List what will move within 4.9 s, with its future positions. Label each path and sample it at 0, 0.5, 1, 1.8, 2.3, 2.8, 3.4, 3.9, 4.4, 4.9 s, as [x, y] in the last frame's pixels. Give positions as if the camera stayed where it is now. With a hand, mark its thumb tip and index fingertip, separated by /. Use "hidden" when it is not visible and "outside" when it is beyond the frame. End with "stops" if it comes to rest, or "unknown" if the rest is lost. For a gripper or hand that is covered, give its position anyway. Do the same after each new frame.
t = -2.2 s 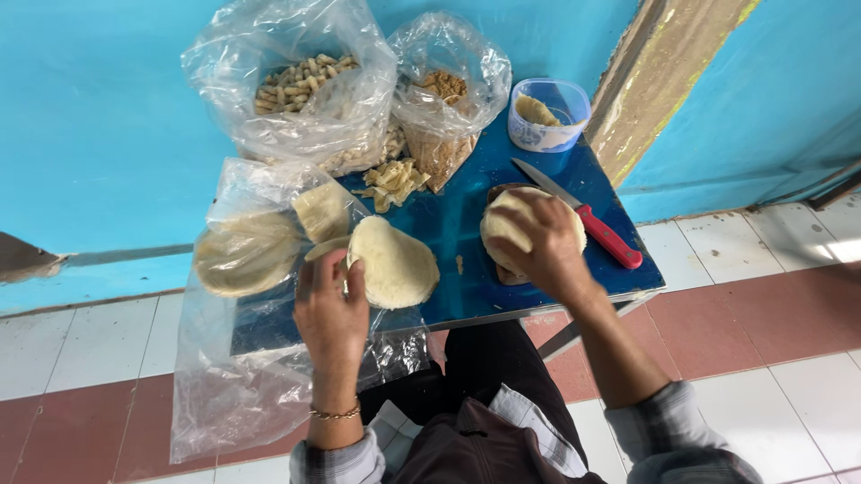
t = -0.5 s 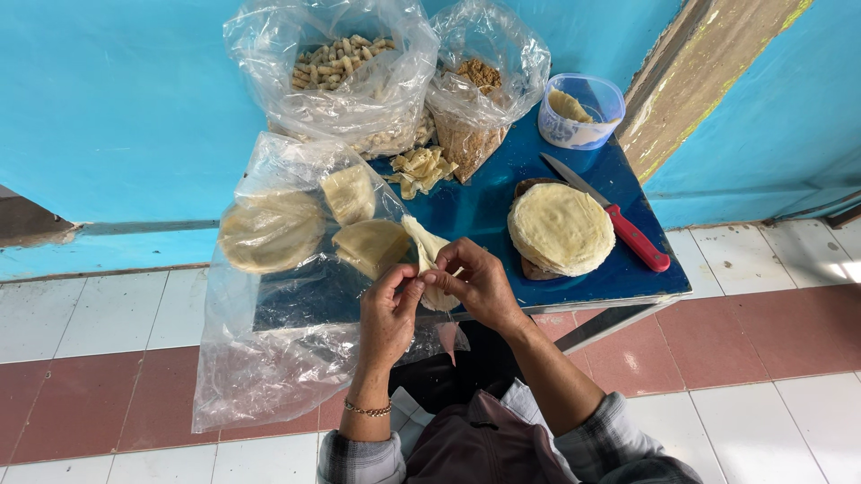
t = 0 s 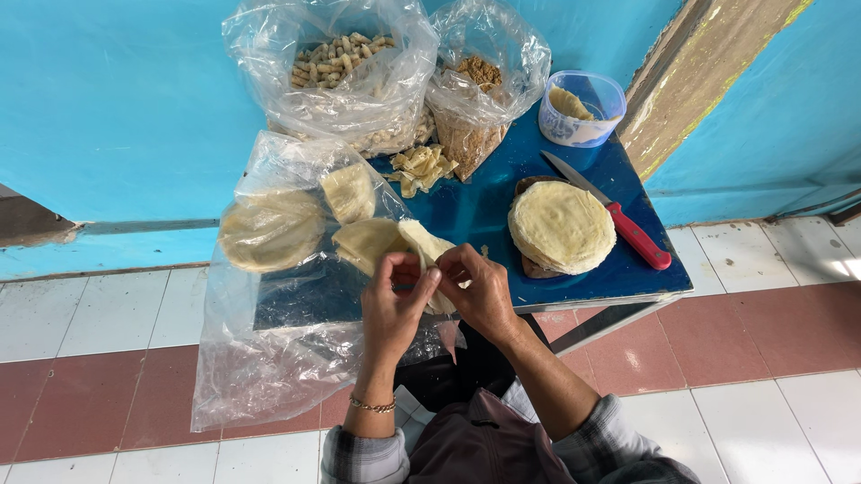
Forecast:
thin bunch of pale round pastry wrappers: [430, 258] [438, 267] [435, 274] [450, 279] [450, 314] [450, 312] [409, 264] [400, 248] stops
pale round pastry wrapper: hidden hidden hidden hidden hidden [494, 279] [513, 259] [584, 213] [560, 225] [558, 225]
left hand: [428, 273]/[420, 270] [431, 276]/[429, 273] [415, 257]/[418, 263] [416, 275]/[431, 272] [418, 306]/[434, 294] [428, 297]/[430, 300] [358, 263]/[364, 262] [376, 215]/[371, 224] stops
right hand: [434, 272]/[444, 264] [435, 266]/[441, 251] [452, 255]/[455, 251] [469, 250]/[473, 249] [459, 288]/[461, 272] [475, 279]/[486, 271] [549, 234]/[552, 235] [571, 170]/[570, 174] [556, 182]/[563, 185] [564, 195]/[576, 192]

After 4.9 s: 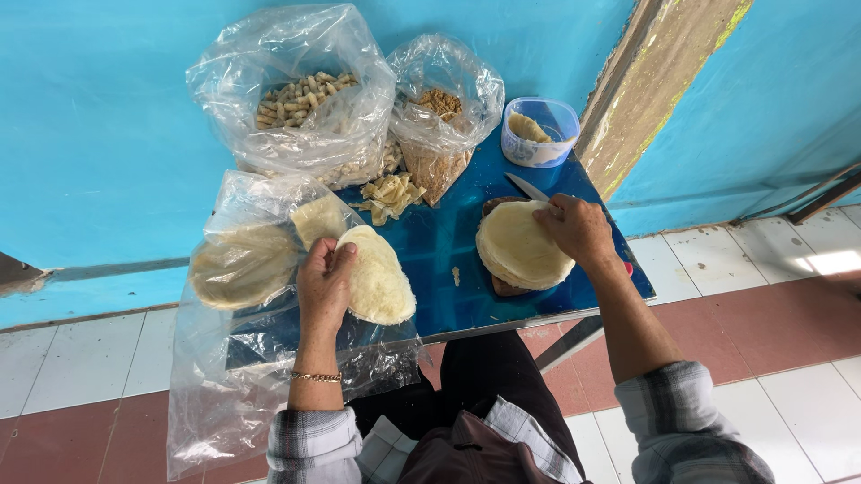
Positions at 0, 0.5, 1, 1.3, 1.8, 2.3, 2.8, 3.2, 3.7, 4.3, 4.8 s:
thin bunch of pale round pastry wrappers: [375, 277] [377, 277] [413, 278] [414, 282] [414, 287] [415, 293] [420, 299] [429, 302] [438, 332] [427, 329] [438, 340]
left hand: [352, 245]/[351, 253] [356, 243]/[356, 253] [401, 266]/[403, 257] [416, 311]/[416, 291] [416, 310]/[420, 305] [416, 310]/[417, 305] [421, 319]/[415, 304] [427, 319]/[428, 298] [421, 329]/[424, 305] [409, 320]/[417, 310] [411, 335]/[418, 324]
right hand: [534, 213]/[545, 209] [516, 264]/[521, 213] [410, 327]/[419, 296] [420, 312]/[426, 297] [434, 320]/[436, 304] [440, 321]/[434, 311] [448, 299]/[442, 297] [431, 309]/[440, 298] [450, 313]/[458, 305] [458, 317]/[453, 302] [464, 311]/[471, 304]

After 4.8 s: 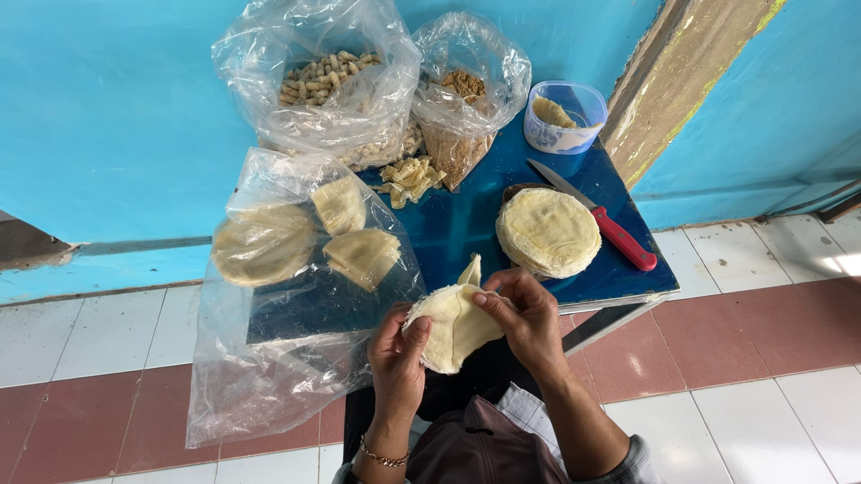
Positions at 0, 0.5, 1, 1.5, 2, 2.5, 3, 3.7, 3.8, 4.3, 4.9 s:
thin bunch of pale round pastry wrappers: [452, 325] [461, 326] [462, 329] [469, 350] [468, 337] [445, 325] [425, 308] [380, 322] [383, 320] [383, 324] [422, 326]
pale round pastry wrapper: hidden hidden hidden hidden hidden [505, 320] [516, 288] [558, 200] [549, 210] [549, 229] [545, 231]
left hand: [426, 318]/[433, 308] [428, 317]/[438, 311] [424, 320]/[438, 318] [460, 327]/[462, 311] [445, 325]/[450, 316] [412, 322]/[419, 308] [382, 317]/[386, 304] [344, 314]/[344, 302] [347, 314]/[345, 304] [353, 316]/[353, 305] [390, 312]/[395, 296]
right hand: [479, 298]/[486, 291] [492, 302]/[488, 298] [485, 302]/[487, 296] [480, 320]/[485, 307] [476, 329]/[482, 309] [517, 292]/[515, 288] [553, 253]/[553, 253] [556, 164]/[551, 162] [569, 157]/[563, 159] [569, 188]/[571, 181] [577, 212]/[583, 194]

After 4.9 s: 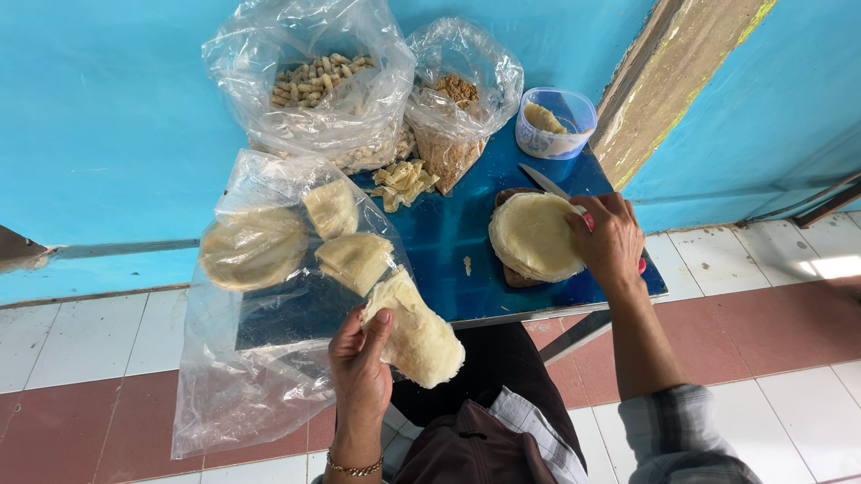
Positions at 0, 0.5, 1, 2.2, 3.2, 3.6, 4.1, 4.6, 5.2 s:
thin bunch of pale round pastry wrappers: [414, 331] [480, 315] [467, 325] [442, 352] [449, 334] [451, 334] [453, 332] [448, 340] [448, 326]
left hand: [382, 316]/[387, 300] [465, 287]/[476, 279] [448, 306]/[460, 291] [420, 320]/[433, 307] [424, 317]/[433, 319] [442, 324]/[445, 325] [432, 327]/[446, 328] [428, 329]/[435, 328] [411, 330]/[424, 326]
right hand: [567, 217]/[573, 199] [536, 239]/[536, 230] [484, 303]/[489, 295] [469, 297]/[468, 283] [453, 331]/[454, 314] [456, 336]/[455, 321] [461, 332]/[455, 328] [478, 326]/[460, 328] [473, 327]/[477, 325]

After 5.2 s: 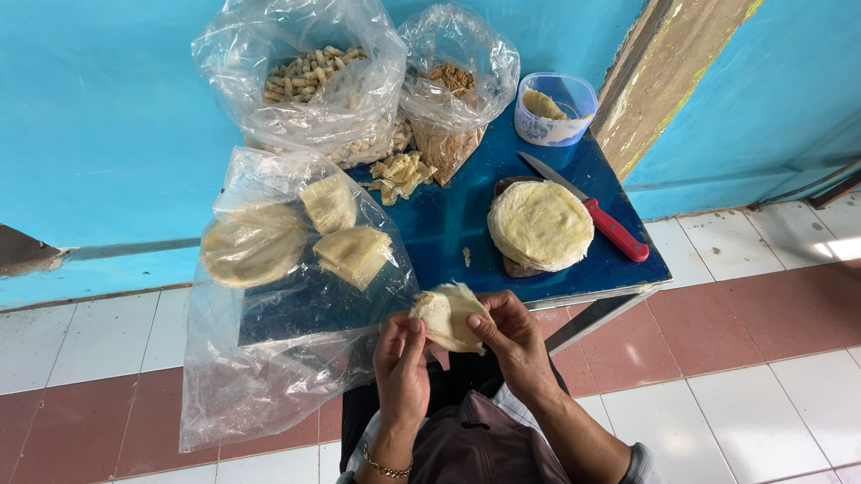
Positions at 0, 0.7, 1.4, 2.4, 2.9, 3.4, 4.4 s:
thin bunch of pale round pastry wrappers: [451, 317] [458, 326] [456, 318] [482, 339] [465, 336] [479, 357] [520, 305]
left hand: [414, 322]/[427, 318] [445, 322]/[443, 314] [449, 312]/[452, 310] [467, 327]/[465, 318] [420, 320]/[428, 321] [468, 330]/[460, 331] [354, 300]/[365, 308]
right hand: [476, 318]/[480, 316] [475, 314]/[490, 309] [484, 304]/[516, 273] [471, 339]/[483, 313] [496, 316]/[497, 319] [483, 357]/[489, 322] [562, 271]/[564, 268]

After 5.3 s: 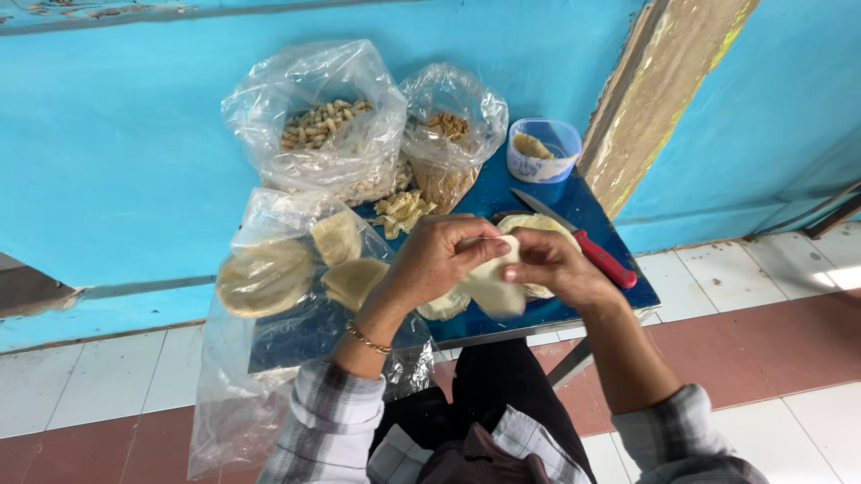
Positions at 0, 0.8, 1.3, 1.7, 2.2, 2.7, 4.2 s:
pale round pastry wrapper with torn edge: [495, 278] [526, 262] [523, 268] [521, 263] stops
left hand: [508, 250]/[505, 242] [509, 237]/[507, 226] [496, 238]/[499, 234] [497, 219]/[498, 216] [497, 227]/[489, 220] [506, 278]/[506, 266] [511, 239]/[509, 237]
right hand: [506, 272]/[494, 253] [544, 244]/[548, 238] [557, 253]/[551, 243] [548, 236]/[553, 231] [554, 238]/[569, 224] [530, 290]/[537, 275] [512, 265]/[527, 245]

